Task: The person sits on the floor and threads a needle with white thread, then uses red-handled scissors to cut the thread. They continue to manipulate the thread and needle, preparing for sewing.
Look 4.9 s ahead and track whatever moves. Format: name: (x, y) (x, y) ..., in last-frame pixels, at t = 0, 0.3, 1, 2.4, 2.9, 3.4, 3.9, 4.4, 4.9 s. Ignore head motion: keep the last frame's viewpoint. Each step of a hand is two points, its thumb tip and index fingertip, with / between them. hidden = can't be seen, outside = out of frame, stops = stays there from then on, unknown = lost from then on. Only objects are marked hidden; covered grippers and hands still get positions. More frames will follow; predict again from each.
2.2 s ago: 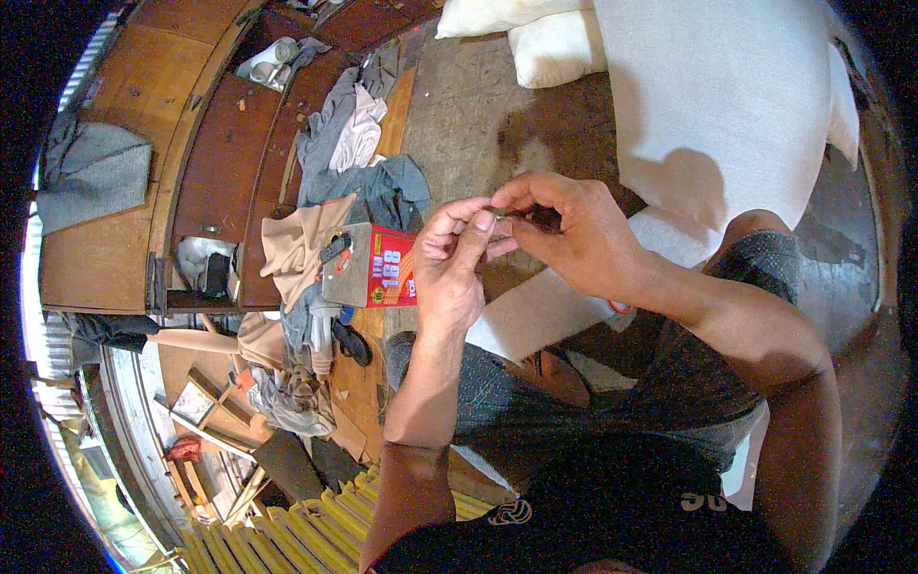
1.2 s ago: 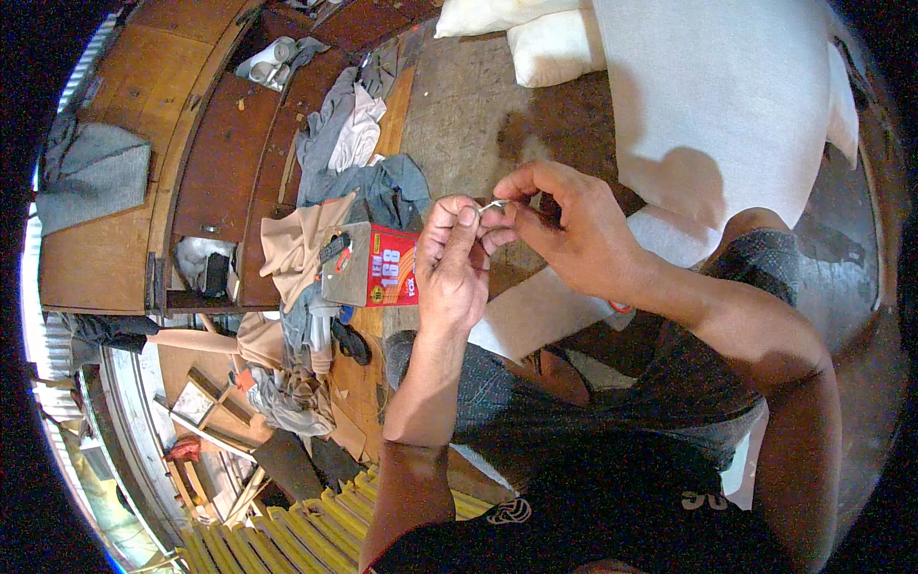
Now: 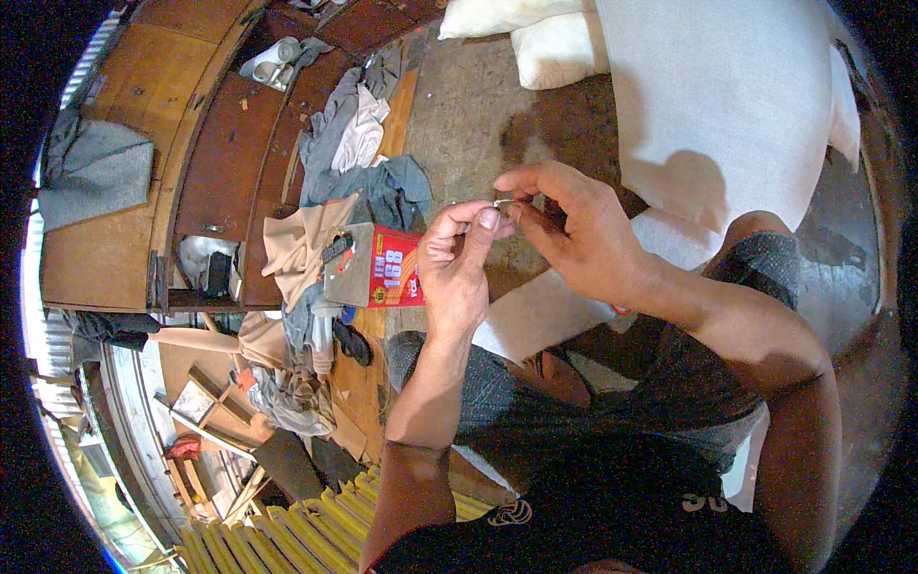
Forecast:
white thread: (501, 202) (505, 194) (489, 203) (503, 215) (505, 211) (479, 165) (469, 188) (467, 189) (465, 201)
long metal sewing needle: (516, 201) hidden hidden (528, 222) (534, 198) (541, 173) (528, 173) (526, 180) (523, 201)
left hand: (487, 216)/(491, 208) (484, 218)/(489, 213) (455, 215)/(468, 209) (491, 217)/(495, 215) (495, 222)/(496, 219) (465, 216)/(470, 211) (417, 213)/(421, 206) (406, 213)/(411, 207) (399, 214)/(406, 199)
right hand: (520, 216)/(511, 185) (528, 203)/(515, 175) (529, 205)/(513, 176) (526, 232)/(502, 192) (532, 218)/(513, 183) (536, 179)/(528, 152) (533, 182)/(527, 164) (531, 190)/(528, 172) (524, 208)/(525, 197)

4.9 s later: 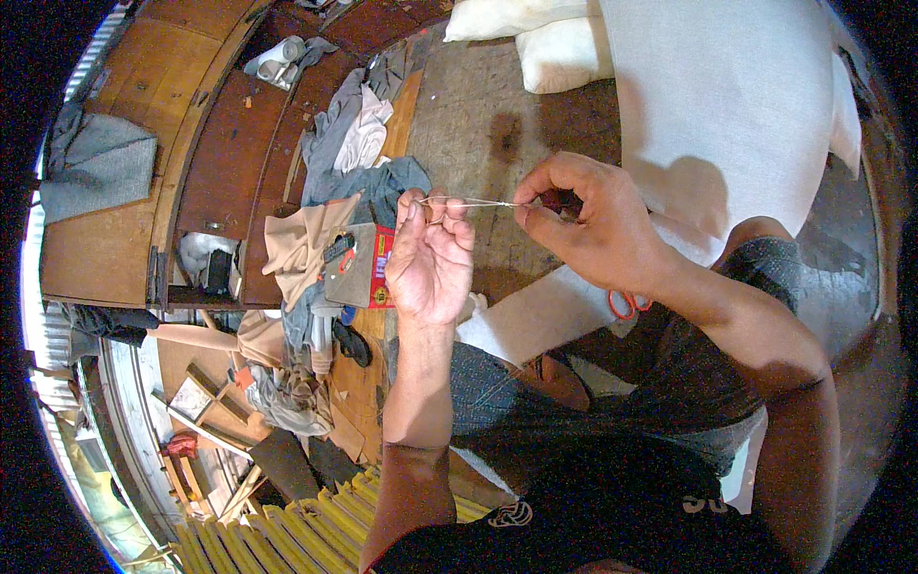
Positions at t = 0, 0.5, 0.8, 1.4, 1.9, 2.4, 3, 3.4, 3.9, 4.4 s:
white thread: (470, 204) (484, 198) (478, 193) (471, 184) (454, 192) (466, 184) (495, 204) (530, 256) (493, 234) (496, 229)
long metal sewing needle: (528, 205) (515, 213) (525, 202) (523, 199) (496, 225) (509, 212) (470, 251) hidden hidden hidden
left hand: (405, 215)/(411, 201) (418, 216)/(426, 204) (408, 226)/(411, 200) (401, 221)/(396, 169) (358, 222)/(351, 175) (369, 220)/(361, 176) (466, 228)/(461, 181) (524, 236)/(521, 195) (472, 215)/(472, 180) (450, 211)/(445, 174)
right hand: (529, 212)/(530, 200) (521, 220)/(517, 210) (524, 211)/(522, 199) (523, 211)/(525, 204) (539, 196)/(537, 191) (566, 176)/(566, 172) (551, 210)/(552, 205) (548, 203)/(553, 197) (518, 257)/(524, 254) (529, 247)/(528, 240)

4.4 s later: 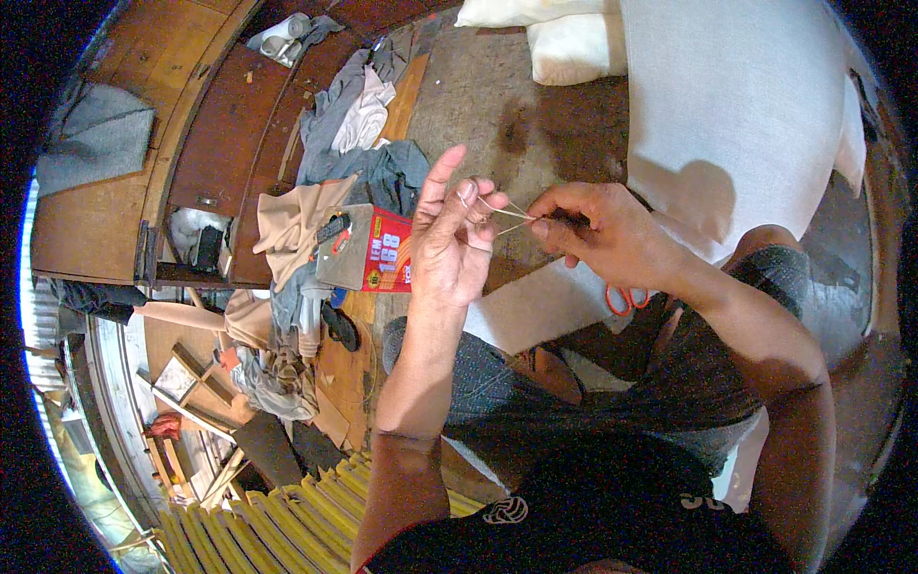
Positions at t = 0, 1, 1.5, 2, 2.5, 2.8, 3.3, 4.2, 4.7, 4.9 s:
white thread: (508, 214) (444, 159) (449, 164) (514, 206) (571, 148) (595, 146) (585, 158) (576, 159) (573, 170) (575, 178)
left hand: (462, 192)/(458, 153) (168, 357)/(155, 298) (211, 355)/(210, 338) (288, 396)/(287, 394) (550, 202)/(540, 166) (589, 178)/(584, 161) (594, 201)/(588, 194) (567, 170)/(576, 171) (556, 170)/(573, 176) (572, 177)/(585, 186)
right hand: (541, 235)/(539, 228) (668, 74)/(668, 75) (683, 53)/(673, 47) (676, 83)/(655, 68) (640, 117)/(611, 97) (640, 131)/(615, 116) (616, 163)/(595, 144) (618, 166)/(594, 149) (622, 159)/(597, 143) (617, 172)/(590, 157)

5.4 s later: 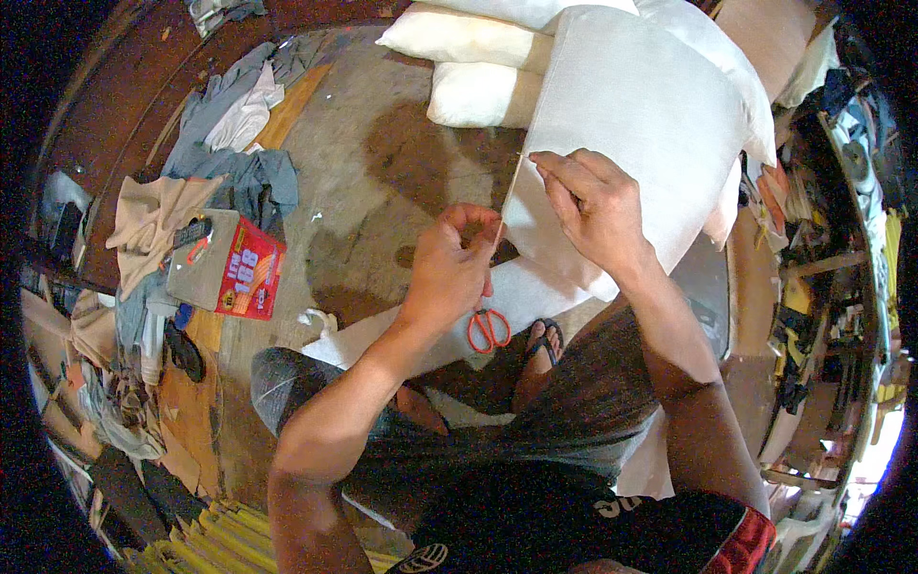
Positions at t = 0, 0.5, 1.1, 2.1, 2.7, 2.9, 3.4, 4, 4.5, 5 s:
white thread: (509, 194) (521, 191) (485, 178) (487, 225) (495, 179) (484, 180) (482, 200) (494, 198) (496, 194) (493, 202)
left hand: (494, 224)/(493, 227) (512, 244)/(518, 236) (439, 203)/(446, 197) (495, 223)/(499, 225) (477, 202)/(479, 207) (454, 191)/(455, 196) (471, 197)/(483, 188) (470, 193)/(484, 197) (478, 203)/(489, 196) (481, 205)/(488, 199)
right hand: (555, 184)/(542, 165) (556, 183)/(541, 163) (558, 180)/(543, 167) (525, 223)/(507, 208) (549, 195)/(536, 179) (548, 194)/(532, 180) (541, 209)/(526, 194) (527, 212)/(516, 198) stops

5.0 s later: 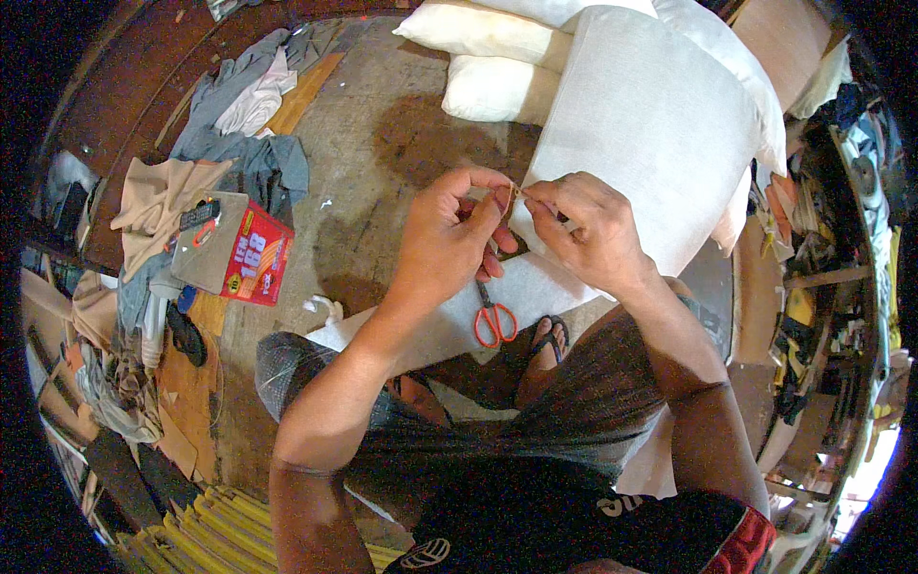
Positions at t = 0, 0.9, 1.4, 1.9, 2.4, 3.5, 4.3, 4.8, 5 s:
left hand: (502, 196)/(508, 191) (502, 196)/(501, 201) (495, 199)/(496, 202) (496, 201)/(498, 202) (485, 187)/(499, 181) (498, 190)/(498, 191) (484, 192)/(482, 188) (486, 190)/(484, 189) (482, 181)/(482, 185)

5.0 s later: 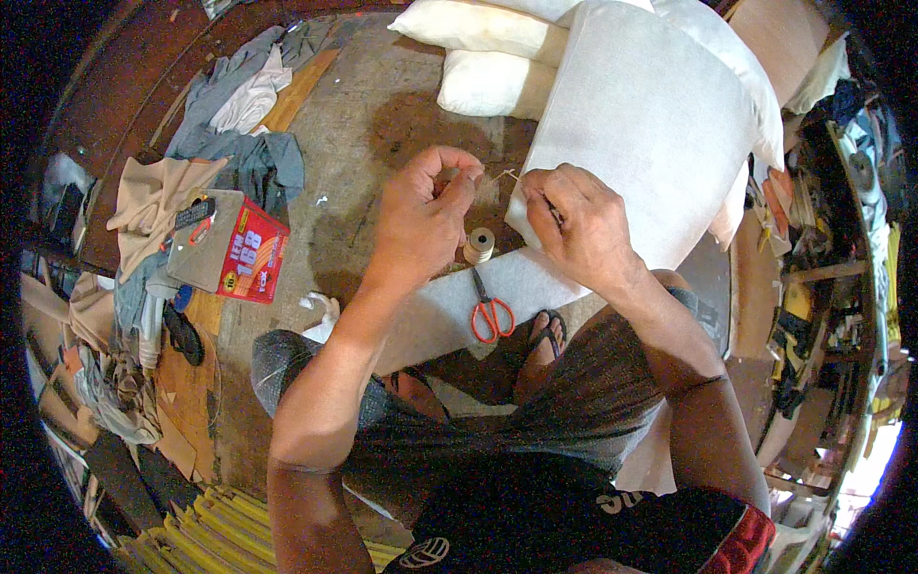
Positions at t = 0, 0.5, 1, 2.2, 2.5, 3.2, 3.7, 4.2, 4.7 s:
left hand: (477, 174)/(477, 179) (489, 188)/(492, 185) (485, 191)/(494, 184) (481, 194)/(492, 190) (484, 197)/(490, 192) (480, 190)/(480, 183) (485, 196)/(491, 189) (486, 195)/(498, 186) (465, 165)/(471, 165)

